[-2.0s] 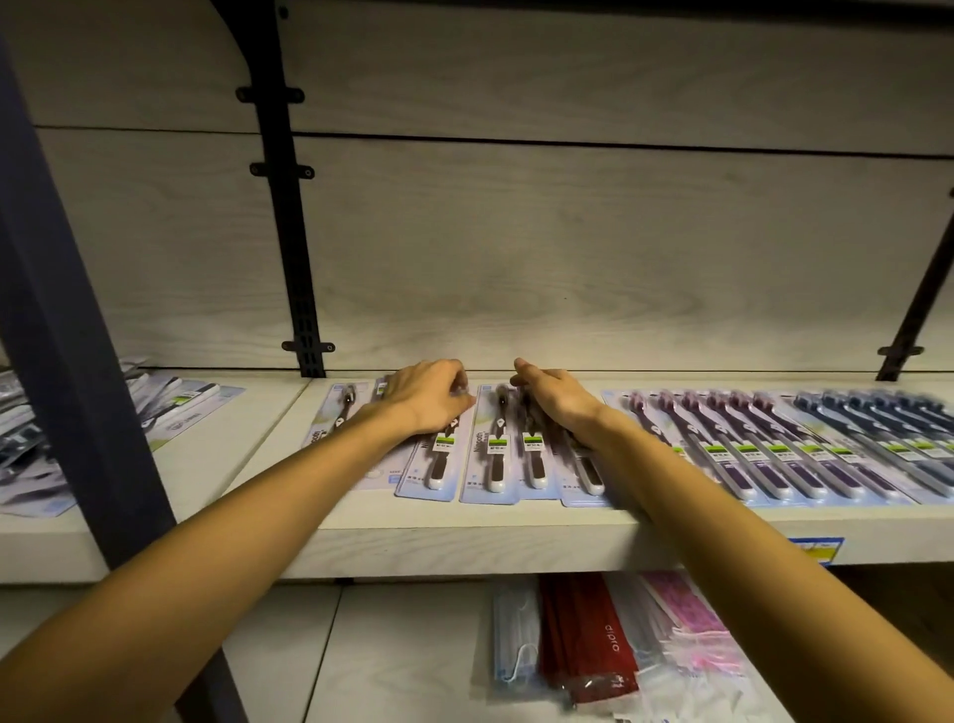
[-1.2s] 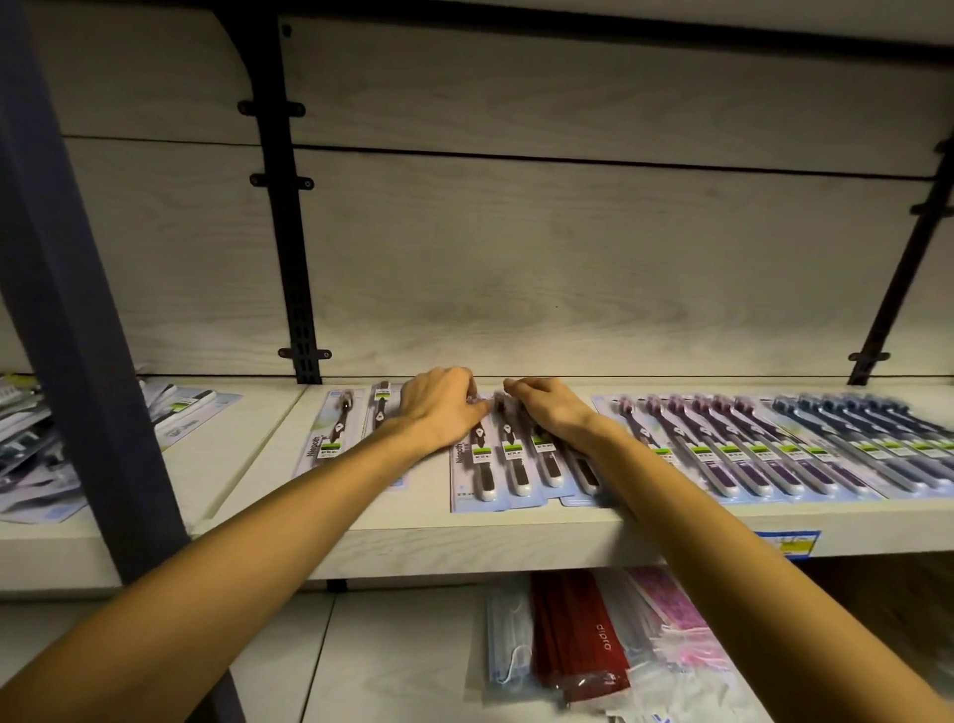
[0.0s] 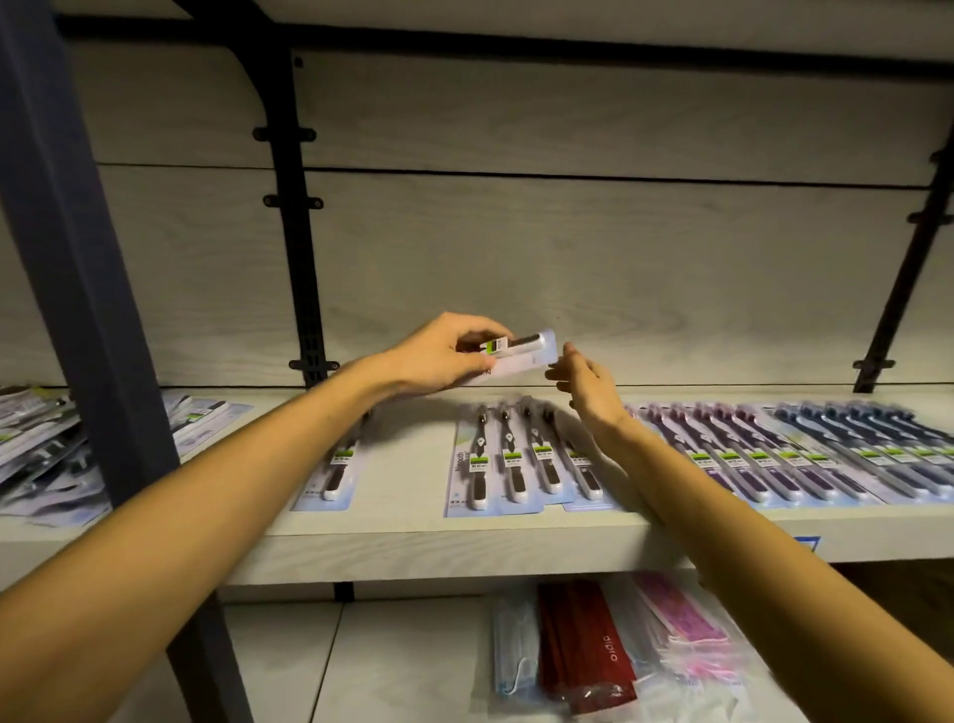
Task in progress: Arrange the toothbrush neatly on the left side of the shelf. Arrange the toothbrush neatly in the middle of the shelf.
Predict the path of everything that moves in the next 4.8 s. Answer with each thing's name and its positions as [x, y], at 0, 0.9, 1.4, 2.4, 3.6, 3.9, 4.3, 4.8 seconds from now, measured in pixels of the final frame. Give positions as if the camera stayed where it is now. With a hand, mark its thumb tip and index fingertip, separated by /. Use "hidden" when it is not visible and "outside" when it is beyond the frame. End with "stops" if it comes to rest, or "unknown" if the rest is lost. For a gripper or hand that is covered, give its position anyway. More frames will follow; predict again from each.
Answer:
brown toothbrush pack: [340, 465] [340, 465] [340, 465] [385, 484] [403, 452] [425, 445] [422, 452] [422, 452]
brown toothbrush pack: [511, 352] [459, 444] [453, 480] [436, 455] [439, 441] [456, 438] [456, 450] [456, 450]
brown toothbrush pack: [479, 459] [479, 459] [479, 459] [479, 459] [469, 444] [486, 441] stops
brown toothbrush pack: [543, 453] [543, 453] [543, 453] [543, 453] [524, 434] [541, 430] [536, 449] [536, 449]
brown toothbrush pack: [578, 462] [578, 462] [575, 471] [569, 486] [548, 431] [566, 429] [564, 449] [564, 449]
left hand: [487, 365]/[504, 345] [459, 422]/[470, 423] [496, 414]/[475, 404] [415, 436]/[434, 418] [506, 516]/[475, 446] [521, 546]/[490, 447] [524, 569]/[493, 450] [370, 636]/[397, 518]
right hand: [569, 347]/[548, 367] [488, 398]/[483, 406] [489, 394]/[492, 386] [514, 403]/[505, 407] [505, 473]/[505, 446] [519, 473]/[516, 447] [529, 490]/[524, 470] [447, 494]/[457, 442]

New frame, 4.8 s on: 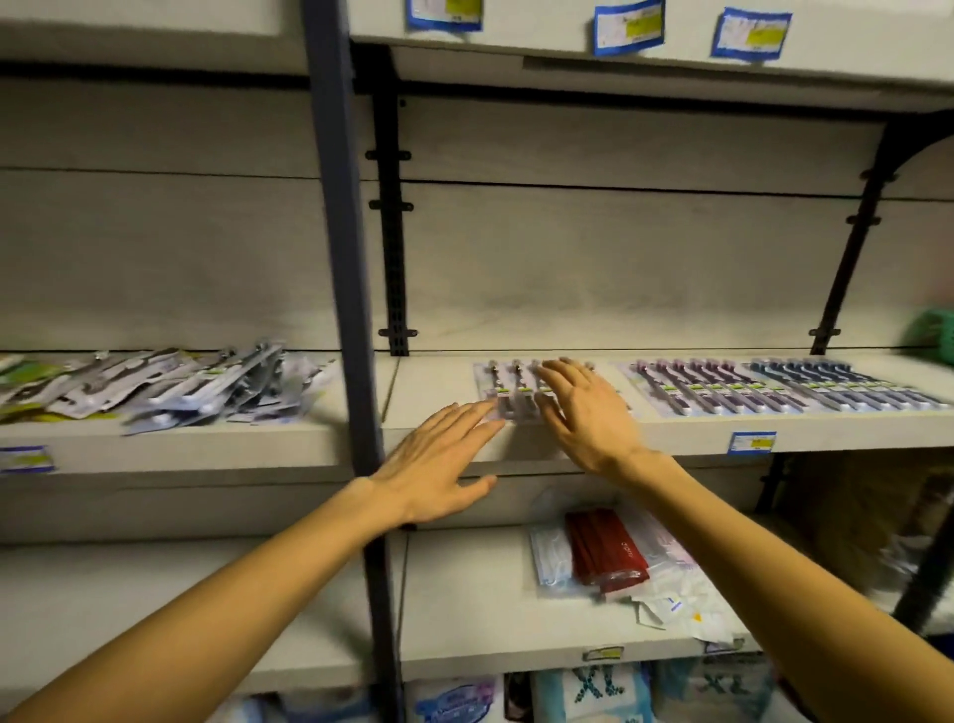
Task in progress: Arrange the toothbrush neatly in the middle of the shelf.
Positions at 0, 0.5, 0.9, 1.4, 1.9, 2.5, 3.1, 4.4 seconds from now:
green toothbrush pack: hidden hidden [168, 382] [210, 381] [230, 388] [206, 404] [212, 389] [168, 408]
green toothbrush pack: hidden hidden [194, 378] [253, 380] [267, 375] [251, 382] [254, 374] [233, 383]
left hand: [499, 476]/[505, 413] [180, 432]/[192, 393] [162, 409]/[177, 383] [210, 348]/[218, 341] [237, 346]/[247, 348] [218, 358]/[217, 358] [214, 342]/[214, 345] [199, 364]/[192, 365]
right hand: [538, 396]/[537, 368] [231, 444]/[229, 422] [214, 364]/[240, 343] [236, 348]/[260, 344] [255, 347]/[275, 332] [243, 356]/[252, 347] [270, 336]/[276, 325] [262, 365]/[278, 361]

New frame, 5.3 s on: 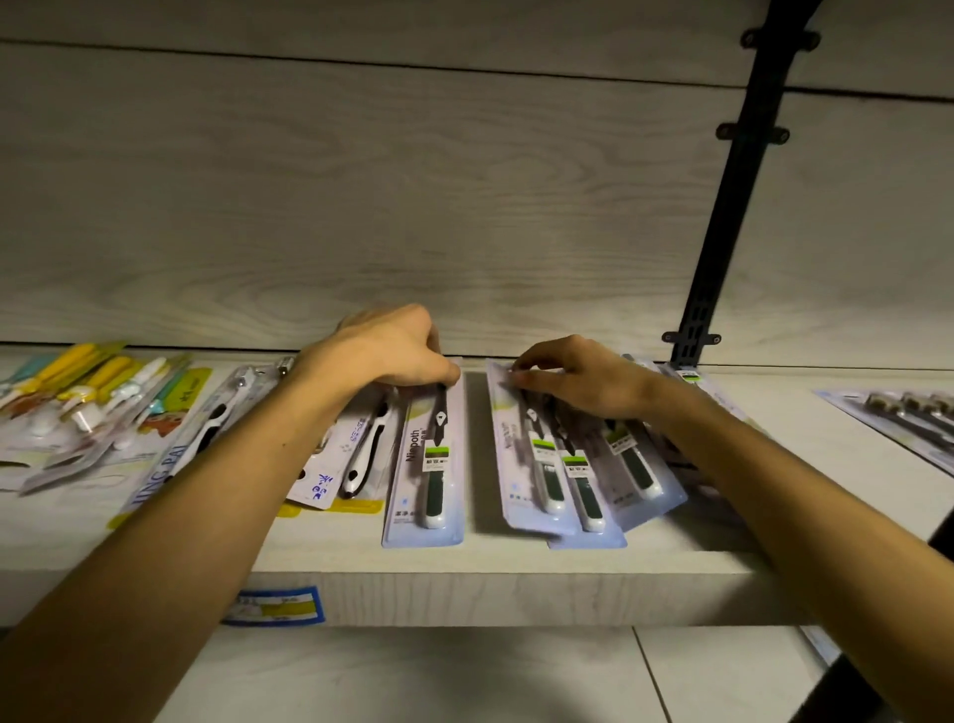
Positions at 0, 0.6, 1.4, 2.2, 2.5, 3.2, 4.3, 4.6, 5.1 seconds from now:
green toothbrush pack: [432, 459] [432, 458] [446, 463] [449, 482] stops
green toothbrush pack: [629, 452] [629, 452] [598, 451] [599, 466] [581, 464] [603, 484] stops
green toothbrush pack: [540, 453] [505, 446] [495, 475] stops
green toothbrush pack: hidden hidden hidden hidden hidden [640, 432] [588, 365] [570, 390] [530, 419]
left hand: [457, 376]/[432, 373] [462, 365]/[440, 365] [466, 389]/[460, 400] [529, 392]/[510, 384] [525, 383]/[505, 383] [545, 393]/[552, 359] [518, 302]/[514, 286] [544, 372]/[523, 364] [563, 380]/[516, 382]
right hand: [511, 373]/[512, 375] [503, 358]/[510, 354] [569, 400]/[567, 368] [563, 391]/[554, 375] [560, 391]/[544, 378] [622, 388]/[636, 384] [627, 367]/[638, 400] [605, 381]/[595, 385] [583, 359]/[620, 379]

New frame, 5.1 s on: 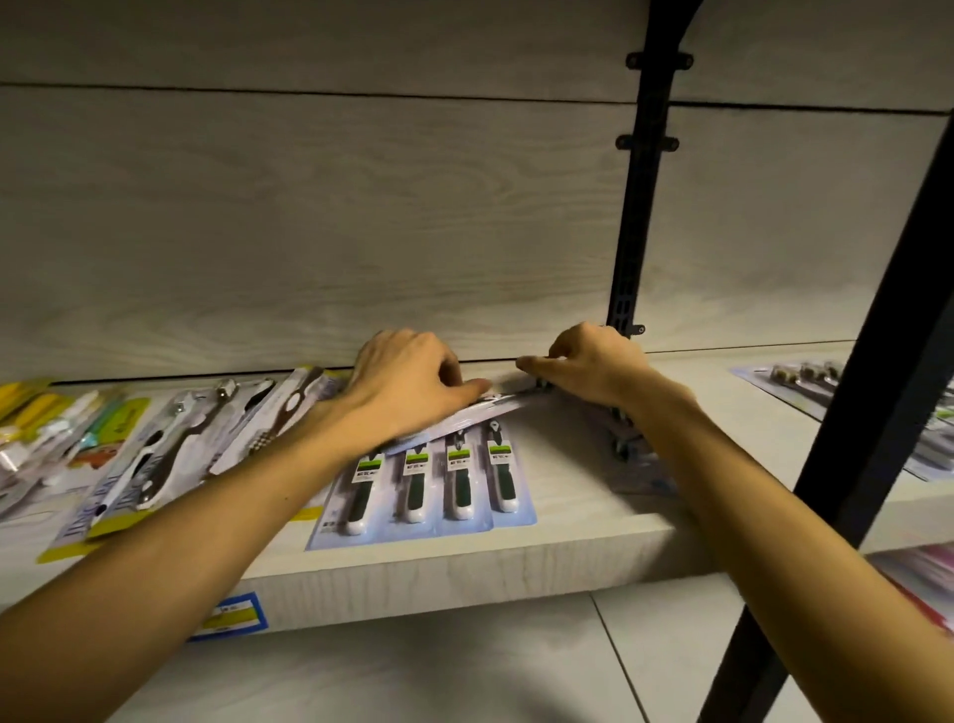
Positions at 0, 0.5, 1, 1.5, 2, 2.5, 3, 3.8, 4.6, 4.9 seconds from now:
green toothbrush pack: [465, 416] [489, 401] [581, 443] [570, 453] [576, 458] stops
green toothbrush pack: hidden hidden hidden hidden [551, 393] [560, 394] [519, 359] [367, 388] [371, 431] [395, 435]
left hand: [495, 378]/[454, 384] [512, 384]/[475, 384] [502, 395]/[486, 375] [495, 384]/[484, 383] [495, 379]/[483, 382] [524, 382]/[497, 391] [496, 353]/[501, 325] [407, 349]/[383, 311] [386, 391]/[372, 357] [406, 395]/[392, 375]
right hand: [516, 356]/[553, 373] [531, 351]/[561, 359] [532, 378]/[529, 369] [530, 389]/[519, 365] [557, 417]/[590, 415] [583, 398]/[588, 413] [566, 346]/[549, 344] [474, 371]/[467, 362] [409, 397]/[415, 393] [421, 397]/[420, 389]

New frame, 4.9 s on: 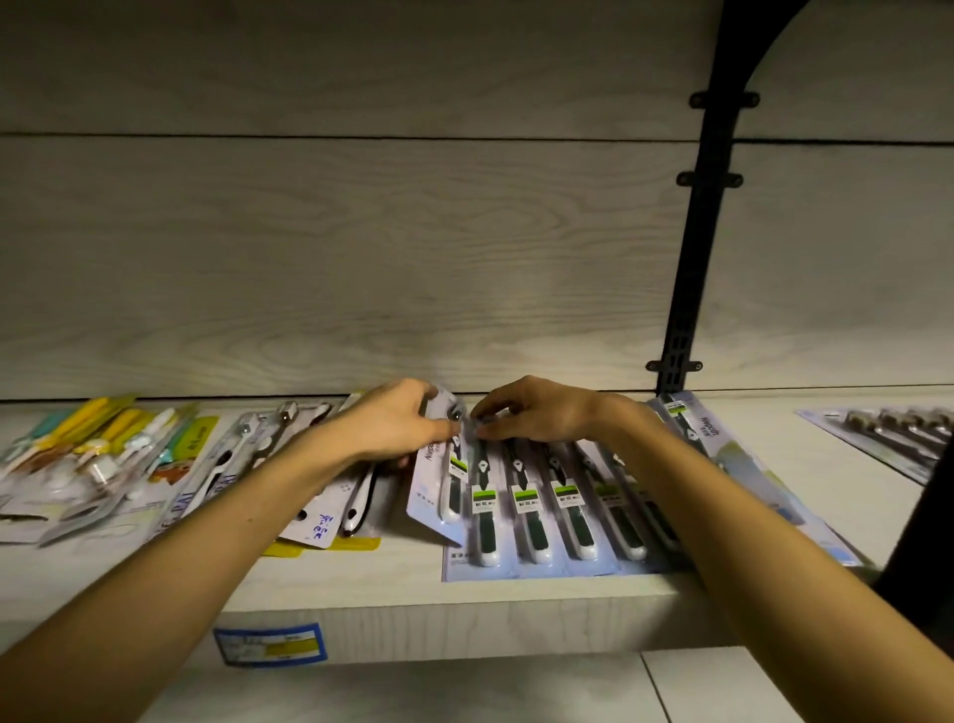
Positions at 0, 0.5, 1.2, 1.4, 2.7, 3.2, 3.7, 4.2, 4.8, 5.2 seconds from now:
green toothbrush pack: [447, 467] [449, 502] [531, 536] stops
green toothbrush pack: hidden hidden hidden hidden [556, 418] [554, 425] [510, 369] [469, 378] [439, 370] [454, 397]
green toothbrush pack: hidden hidden hidden hidden [593, 472] [608, 474] [563, 408] [503, 422] [502, 512] [502, 512]
green toothbrush pack: hidden hidden hidden hidden hidden [686, 425] [682, 424] [682, 420] [591, 370] [477, 438]
left hand: [457, 426]/[443, 404] [470, 420]/[443, 424] [531, 438]/[483, 450] [523, 436]/[492, 430] [520, 406]/[511, 372] [540, 451]/[508, 441] [510, 404]/[474, 382] [457, 411]/[408, 411] [443, 389]/[383, 437] [466, 411]/[402, 413]
right hand: [474, 429]/[470, 419] [655, 410]/[695, 404] [639, 446]/[698, 447] [628, 451]/[682, 454] [543, 446]/[534, 397] [711, 430]/[713, 443] [699, 438]/[716, 444] [702, 418]/[733, 423] [620, 383]/[623, 383] [538, 423]/[507, 411]

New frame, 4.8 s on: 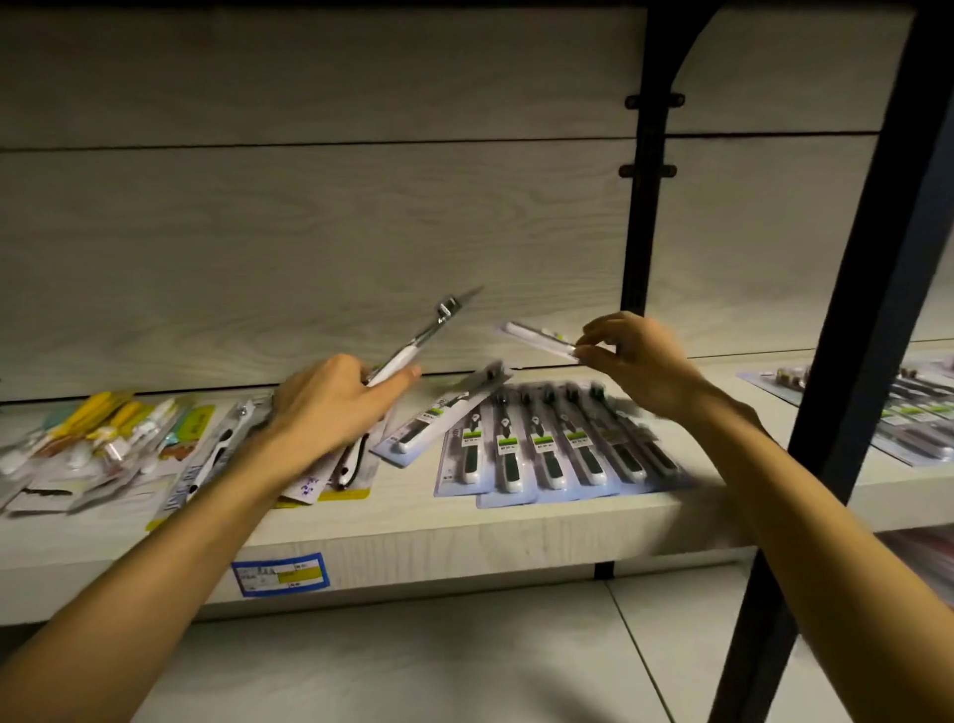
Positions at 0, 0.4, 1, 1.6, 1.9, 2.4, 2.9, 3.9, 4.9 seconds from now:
green toothbrush pack: [414, 346] [430, 372] [439, 409] [440, 432] [416, 440] [403, 447] [393, 453] [373, 452] [381, 466]
green toothbrush pack: [440, 413] [440, 413] [440, 413] [440, 413] [440, 413] [440, 413] [435, 450] [412, 452] [418, 457]
green toothbrush pack: [549, 341] [452, 406] [479, 426] [518, 431] [521, 431] [502, 410] [536, 425] [528, 456] [528, 449]
left hand: [418, 361]/[368, 408] [440, 382]/[384, 389] [468, 405]/[412, 408] [478, 402]/[426, 412] [452, 409]/[403, 406] [448, 392]/[391, 408] [479, 384]/[476, 378] [424, 374]/[407, 382] [436, 388]/[433, 393]
right hand: [573, 351]/[576, 351] [504, 390]/[477, 381] [516, 381]/[519, 378] [512, 373]/[520, 376] [495, 361]/[493, 358] [496, 345]/[503, 344] [512, 368]/[521, 369] [448, 374]/[452, 381] [490, 396]/[493, 378]

